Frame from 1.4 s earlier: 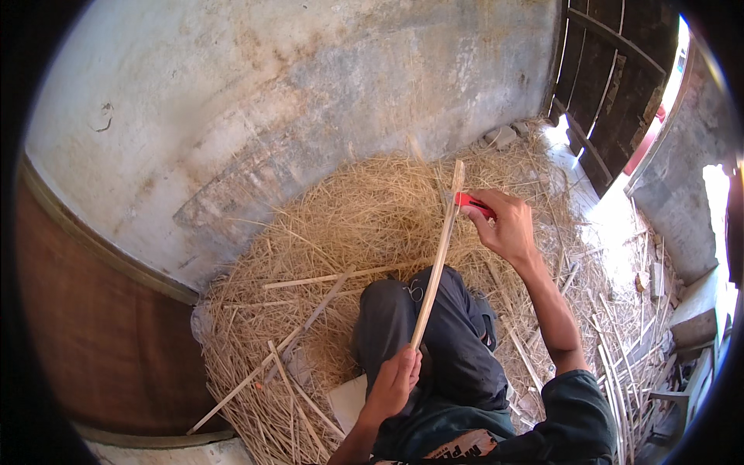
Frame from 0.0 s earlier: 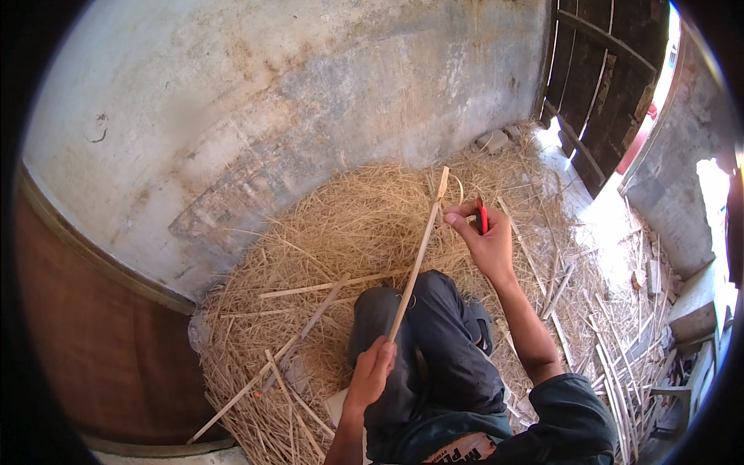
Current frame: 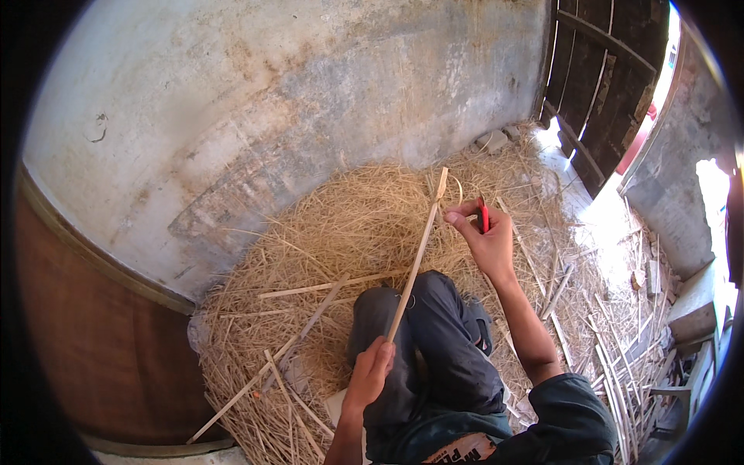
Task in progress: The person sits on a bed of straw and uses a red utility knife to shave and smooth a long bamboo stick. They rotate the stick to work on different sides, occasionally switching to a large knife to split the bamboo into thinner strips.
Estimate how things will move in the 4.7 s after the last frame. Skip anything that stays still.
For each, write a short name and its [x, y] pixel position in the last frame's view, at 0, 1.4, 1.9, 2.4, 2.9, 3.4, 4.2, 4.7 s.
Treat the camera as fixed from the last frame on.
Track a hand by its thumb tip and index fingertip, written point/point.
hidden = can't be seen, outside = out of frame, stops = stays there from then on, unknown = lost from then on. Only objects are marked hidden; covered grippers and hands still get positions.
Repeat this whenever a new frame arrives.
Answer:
long bamboo stick: [418, 258] [431, 259] [444, 219] [428, 193] [425, 181] [440, 202] [432, 259] [424, 262]
red utility knife: [484, 216] [474, 241] [490, 205] [442, 286] [423, 306] [443, 260] [485, 190] [471, 206]
left hand: [387, 342]/[394, 358] [394, 330]/[427, 351] [413, 324]/[398, 317] [423, 315]/[410, 318] [426, 310]/[414, 315] [411, 315]/[404, 332] [392, 359]/[381, 371] [390, 369]/[374, 367]
right hand: [452, 217]/[455, 212] [440, 249]/[438, 240] [456, 204]/[460, 199] [433, 297]/[438, 273] [425, 317]/[424, 295] [440, 272]/[443, 255] [475, 196]/[481, 186] [471, 213]/[465, 209]

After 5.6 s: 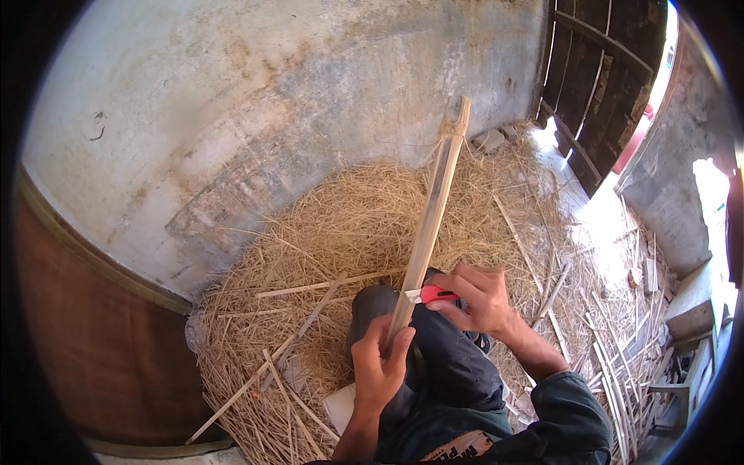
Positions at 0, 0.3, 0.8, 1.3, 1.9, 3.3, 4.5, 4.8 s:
long bamboo stick: [428, 227] [426, 227] [430, 241] [427, 261] [422, 231] [420, 236] [360, 242] [352, 228]
red utility knife: [435, 294] [432, 293] [457, 234] [468, 204] [427, 302] [424, 297] [446, 203] [430, 242]
left hand: [408, 328]/[403, 321] [408, 320]/[404, 316] [406, 335]/[400, 336] [402, 351]/[399, 355] [406, 328]/[397, 319] [408, 325]/[395, 317] [359, 325]/[355, 329] [357, 309]/[356, 315]
right hand: [430, 306]/[434, 283] [427, 304]/[431, 282] [451, 242]/[456, 227] [468, 213]/[464, 210] [423, 314]/[426, 293] [421, 309]/[425, 288] [442, 215]/[442, 205] [432, 249]/[435, 244]

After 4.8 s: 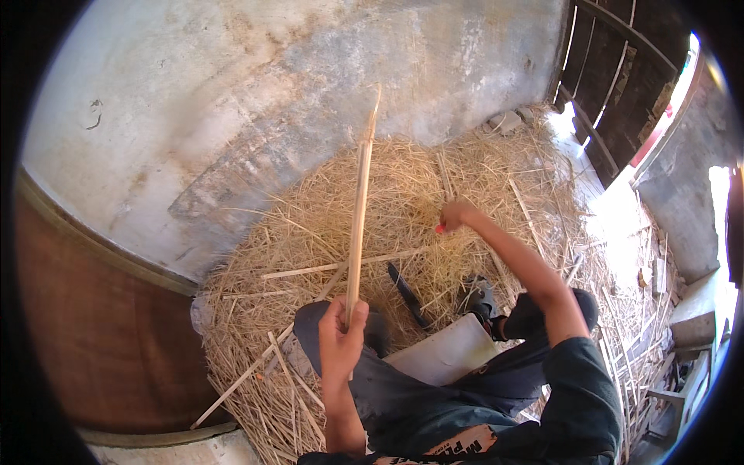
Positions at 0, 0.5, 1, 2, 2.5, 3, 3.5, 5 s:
long bamboo stick: [359, 215] [370, 234] [362, 237] [349, 232] [376, 240] [378, 251] [383, 247] [353, 263]
red utility knife: [441, 228] [421, 267] stops
large black knife: [408, 295] [404, 291] [402, 292] [413, 268] [403, 238] [368, 220] [356, 256] [499, 125]
left hand: [363, 303]/[362, 308] [367, 302]/[377, 309] [358, 306]/[370, 313] [357, 302]/[353, 305] [376, 301]/[382, 304] [380, 308]/[385, 306] [385, 309]/[382, 310] [342, 327]/[366, 344]
right hand: [441, 233]/[445, 228] [416, 319]/[419, 310] [406, 316]/[418, 311] [435, 287]/[440, 291] [453, 245]/[459, 231] [425, 230]/[437, 219] [424, 245]/[435, 230] [518, 157]/[517, 169]

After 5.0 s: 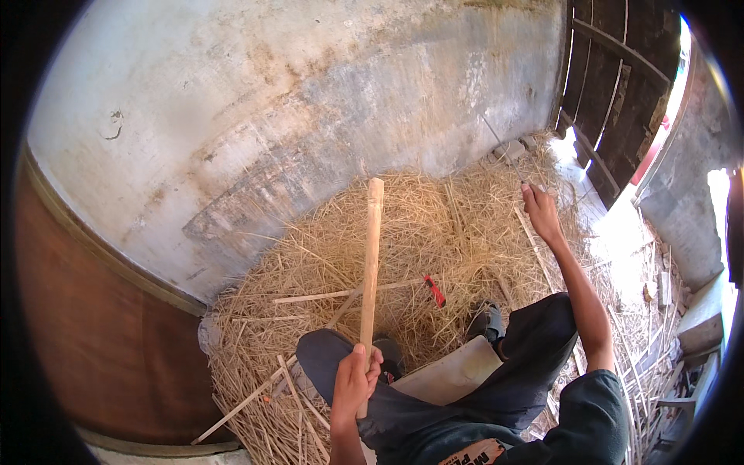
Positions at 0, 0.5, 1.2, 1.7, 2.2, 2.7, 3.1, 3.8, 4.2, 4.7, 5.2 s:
long bamboo stick: [371, 285] [393, 291] [412, 286] [414, 295] [407, 294] [411, 284] [412, 280] [411, 282] [410, 283] [412, 278] [413, 287]
large black knife: [507, 157] [409, 277] [397, 279] [410, 253] [417, 224] [426, 211] [432, 203] [432, 215] [428, 218] [407, 254] [427, 216]
left hand: [359, 345]/[381, 361] [388, 326]/[400, 343] [425, 337]/[411, 350] [422, 342]/[413, 352] [417, 339]/[409, 350] [407, 347]/[410, 347] [404, 345]/[398, 358] [404, 350]/[397, 362] [404, 353]/[397, 367] [406, 348]/[399, 358] [403, 356]/[396, 369]
right hand: [524, 185]/[524, 197] [455, 305]/[471, 286] [445, 277]/[457, 261] [448, 270]/[459, 260] [448, 250]/[461, 240] [455, 241]/[465, 238] [457, 238]/[462, 242] [458, 243]/[468, 241] [457, 252]/[467, 245] [443, 277]/[454, 263] [451, 242]/[457, 248]

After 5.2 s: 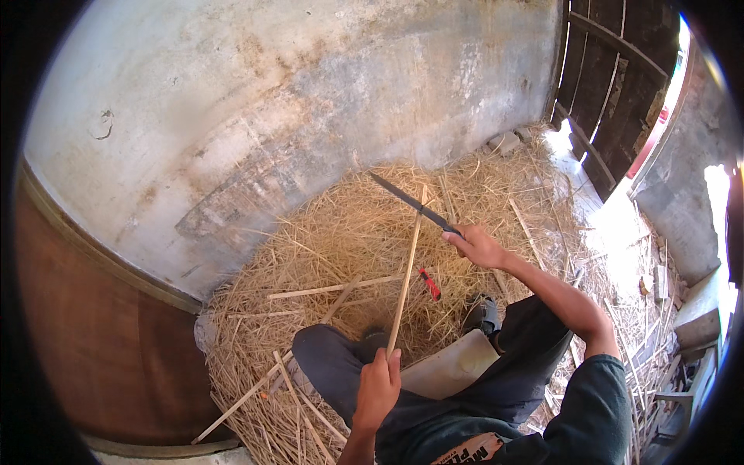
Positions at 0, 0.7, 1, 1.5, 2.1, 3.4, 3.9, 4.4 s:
long bamboo stick: [407, 281] [410, 279] [413, 271] [413, 280] [420, 271] [418, 282] stops
large black knife: [421, 208] [438, 215] [392, 283] [494, 167] [414, 230] [427, 212] [427, 213] [436, 212]
right hand: [445, 234]/[452, 241] [451, 235]/[457, 240] [436, 288]/[443, 273] [506, 188]/[509, 209] [446, 263]/[461, 253] [455, 246]/[466, 235] [451, 240]/[464, 232] [464, 240]/[476, 231]

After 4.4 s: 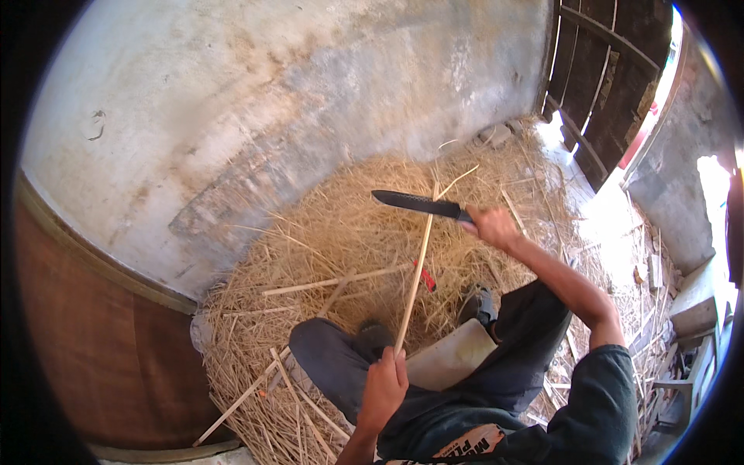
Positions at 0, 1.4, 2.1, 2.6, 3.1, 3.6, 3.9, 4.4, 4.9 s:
long bamboo stick: [416, 277] [408, 276] [407, 281] [408, 284] [390, 291] [349, 266] [370, 252] [360, 231] [357, 232]
large black knife: [428, 206] [398, 237] [414, 207] [422, 207] [432, 227] [436, 244] [424, 281] [407, 272] [396, 265]
left hand: [402, 358]/[396, 366] [399, 356]/[394, 363] [398, 359]/[392, 365] [402, 361]/[398, 366] [372, 350]/[365, 348] [326, 262]/[320, 258] [352, 240]/[344, 237] [355, 220]/[343, 215] [350, 212]/[344, 212]
right hand: [457, 232]/[469, 223] [430, 257]/[438, 245] [438, 235]/[452, 235] [447, 229]/[455, 224] [443, 241]/[445, 253] [456, 268]/[456, 286] [433, 298]/[424, 312] [413, 286]/[407, 297] [402, 279]/[404, 283]

